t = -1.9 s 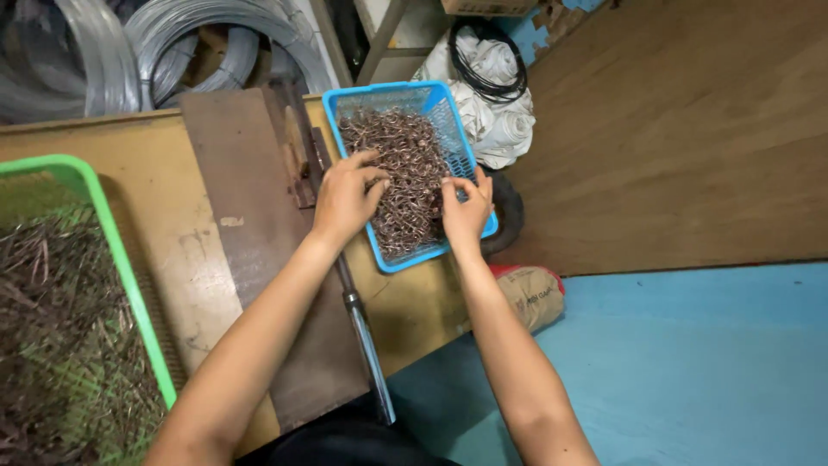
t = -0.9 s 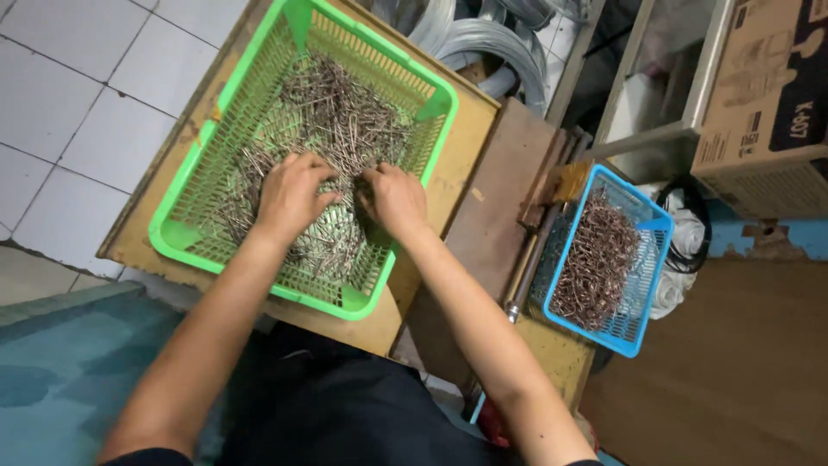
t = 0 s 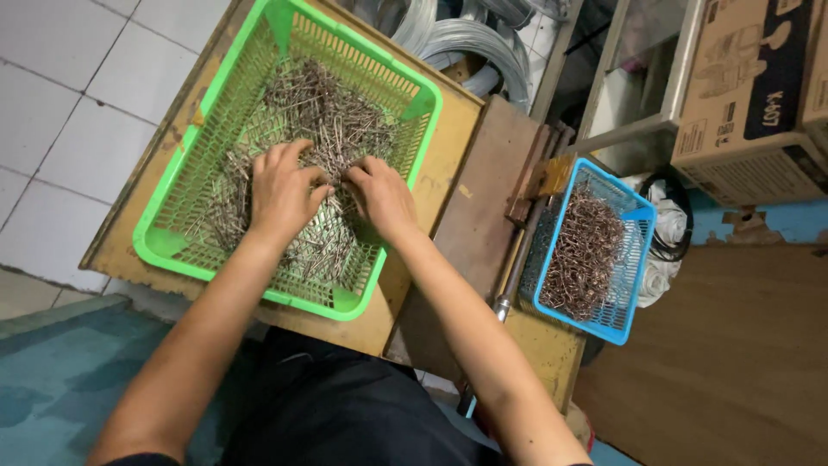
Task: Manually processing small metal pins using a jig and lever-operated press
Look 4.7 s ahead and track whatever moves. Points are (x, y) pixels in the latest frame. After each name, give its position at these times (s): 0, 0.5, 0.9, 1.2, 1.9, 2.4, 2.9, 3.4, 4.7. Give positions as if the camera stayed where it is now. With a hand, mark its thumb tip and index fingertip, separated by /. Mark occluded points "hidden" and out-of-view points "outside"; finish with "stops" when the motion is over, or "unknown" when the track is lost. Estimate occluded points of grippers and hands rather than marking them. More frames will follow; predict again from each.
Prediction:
metal press lever: (510, 282) (510, 282) (510, 282) (510, 282) (510, 282) (510, 282) (514, 275) (519, 273) (536, 278)
small copper pins: hidden (446, 188) (510, 221) (521, 230) (520, 229) (515, 226) (524, 189) (520, 184) (529, 173)
left hand: (325, 191)/(322, 182) (438, 178)/(432, 169) (502, 223)/(504, 220) (507, 240)/(509, 236) (508, 232)/(517, 226) (505, 219)/(507, 216) (509, 182)/(510, 178) (505, 174)/(507, 172) (516, 167)/(520, 168)
right hand: (344, 184)/(346, 181) (451, 204)/(457, 200) (521, 227)/(518, 220) (529, 231)/(530, 215) (538, 230)/(533, 229) (536, 226)/(523, 233) (513, 264)/(522, 276) (516, 292)/(525, 305) (535, 289)/(541, 295)

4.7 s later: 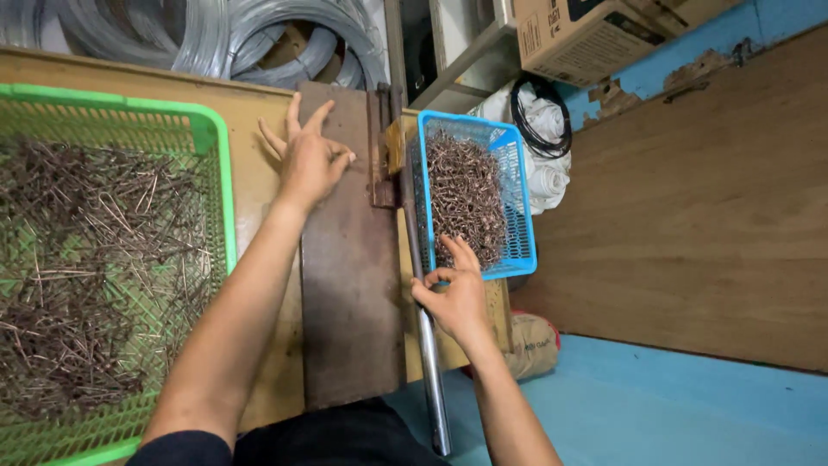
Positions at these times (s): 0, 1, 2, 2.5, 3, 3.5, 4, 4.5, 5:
metal press lever: (417, 265) (418, 269) (406, 280) (404, 272) (401, 267) (403, 269) (406, 274) (437, 267) (434, 270)
small copper pins: (364, 159) (394, 172) (405, 174) (401, 172) (391, 173) stops
left hand: (348, 159)/(352, 159) (383, 174)/(386, 171) (385, 174)/(388, 167) (388, 172)/(389, 168) (386, 175)/(387, 168) (386, 175)/(386, 169) stops
right hand: (415, 282)/(425, 284) (414, 287)/(423, 287) (415, 258)/(401, 306) (410, 259)/(395, 306) (400, 257)/(385, 306) (404, 260)/(386, 311) (399, 287)/(413, 294) (434, 271)/(443, 277) (429, 275)/(439, 279)

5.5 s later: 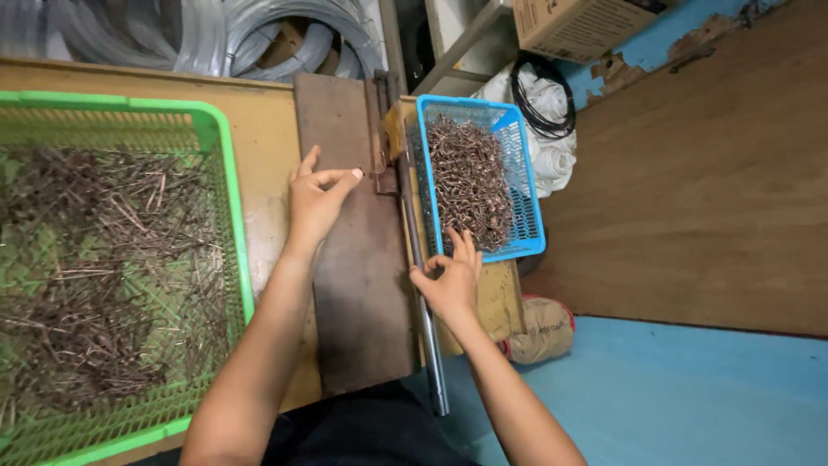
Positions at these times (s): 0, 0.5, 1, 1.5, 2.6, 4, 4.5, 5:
small copper pins: (369, 173) (386, 174) (493, 205) (502, 156) hidden hidden hidden hidden
small copper pins: hidden hidden hidden hidden hidden (158, 266) (303, 223) (372, 216)
left hand: (357, 176)/(353, 175) (377, 175)/(372, 173) (485, 207)/(484, 202) (499, 151)/(498, 150) (139, 288)/(131, 273) (127, 278)/(115, 267) (279, 233)/(281, 224) (357, 218)/(359, 212)
right hand: (414, 272)/(425, 274) (427, 238)/(431, 243) (505, 208)/(511, 205) (508, 158)/(512, 164) (188, 258)/(186, 250) (178, 245)/(188, 208) (323, 217)/(316, 206) (380, 226)/(382, 209)

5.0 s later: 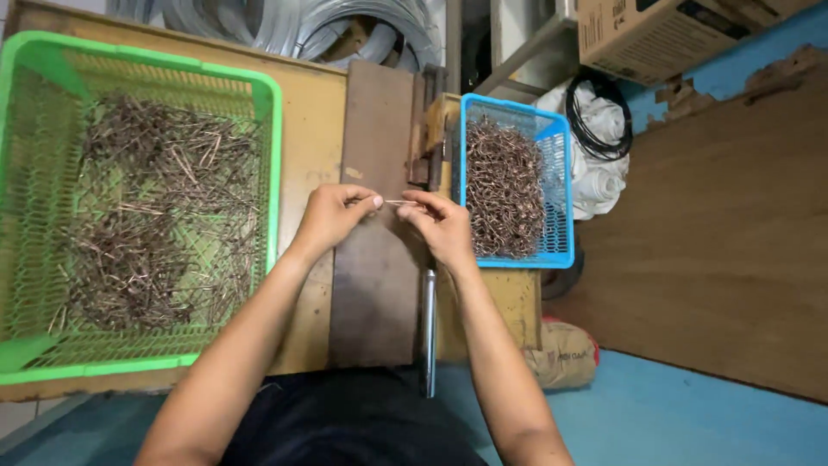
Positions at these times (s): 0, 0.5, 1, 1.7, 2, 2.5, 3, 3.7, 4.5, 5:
metal press lever: (432, 256) (432, 256) (429, 244) (448, 244) (452, 243) (449, 242) (454, 244) (451, 243) stops
small copper pins: (393, 202) (409, 195) (398, 146) (404, 144) (404, 143) (407, 142) (406, 143) (407, 139) (420, 147) (430, 148)
left hand: (378, 202)/(382, 196) (400, 195)/(401, 188) (383, 148)/(381, 144) (385, 143)/(385, 139) (386, 143)/(386, 138) (388, 142)/(387, 138) (389, 149)/(389, 148) (388, 146)/(388, 141) (407, 146)/(411, 145) (419, 146)/(422, 140)
right hand: (400, 212)/(404, 196) (424, 197)/(420, 194) (420, 253)/(438, 261) (444, 256)/(456, 262) (447, 253)/(459, 259) (445, 254)/(456, 259) (449, 250)/(461, 256) (445, 250)/(459, 257) (447, 253)/(459, 258) (440, 256)/(453, 259)

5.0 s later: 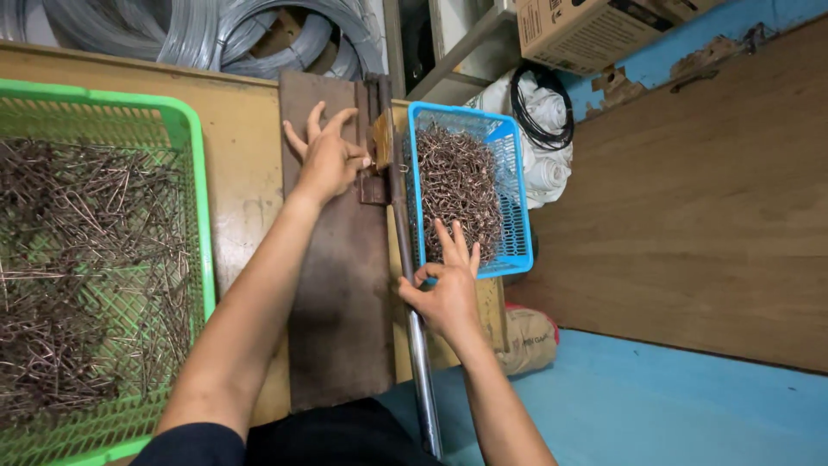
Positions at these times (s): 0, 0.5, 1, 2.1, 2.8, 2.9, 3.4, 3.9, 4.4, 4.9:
metal press lever: (408, 268) (400, 270) (394, 269) (395, 278) (391, 271) (391, 265) (391, 265) (392, 270) (404, 275) (420, 273)
left hand: (368, 162)/(370, 155) (370, 165)/(373, 160) (371, 167)/(372, 163) (374, 166)/(374, 161) (372, 164)/(374, 157) (372, 165)/(374, 157) (372, 162)/(373, 158) (373, 166)/(372, 162) (368, 174)/(369, 168) (369, 179)/(368, 174)
right hand: (402, 284)/(415, 285) (395, 285)/(410, 288) (391, 284)/(403, 289) (403, 267)/(388, 314) (394, 263)/(379, 313) (393, 265)/(380, 310) (390, 265)/(377, 312) (387, 275)/(389, 289) (400, 285)/(416, 289) (418, 276)/(428, 282)

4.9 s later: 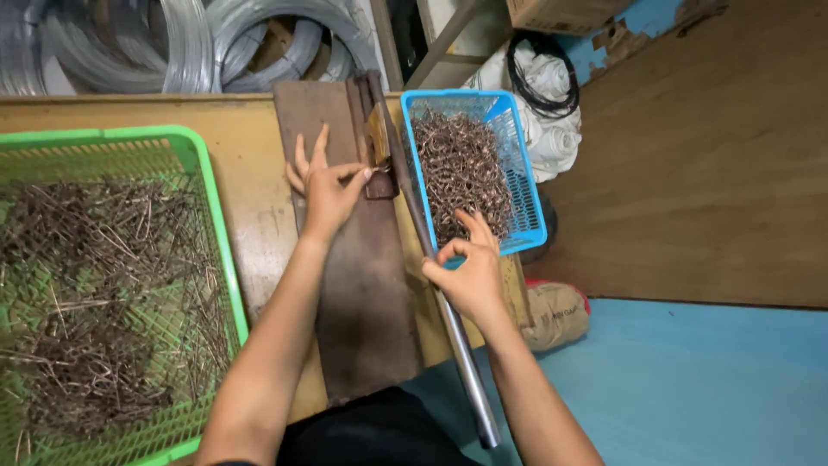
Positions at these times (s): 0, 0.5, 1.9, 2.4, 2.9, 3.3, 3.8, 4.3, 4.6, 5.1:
metal press lever: (431, 259) (405, 265) stops
small copper pins: (380, 170) (331, 173) hidden hidden hidden hidden hidden hidden hidden hidden
small copper pins: hidden hidden hidden hidden hidden hidden hidden (149, 290) (241, 249) (337, 215)
left hand: (370, 174)/(368, 169) (321, 196)/(311, 186) (457, 150)/(458, 147) (313, 238)/(317, 227) (125, 346)/(98, 328) (117, 348)/(93, 327) (112, 341)/(94, 326) (111, 311)/(93, 291) (223, 257)/(219, 235) (329, 220)/(330, 209)
right hand: (427, 261)/(438, 266) (399, 278)/(412, 279) (479, 135)/(482, 138) (377, 164)/(375, 161) (135, 337)/(130, 323) (163, 319)/(164, 308) (137, 316)/(148, 307) (172, 275)/(179, 266) (247, 244)/(250, 243) (343, 211)/(345, 218)

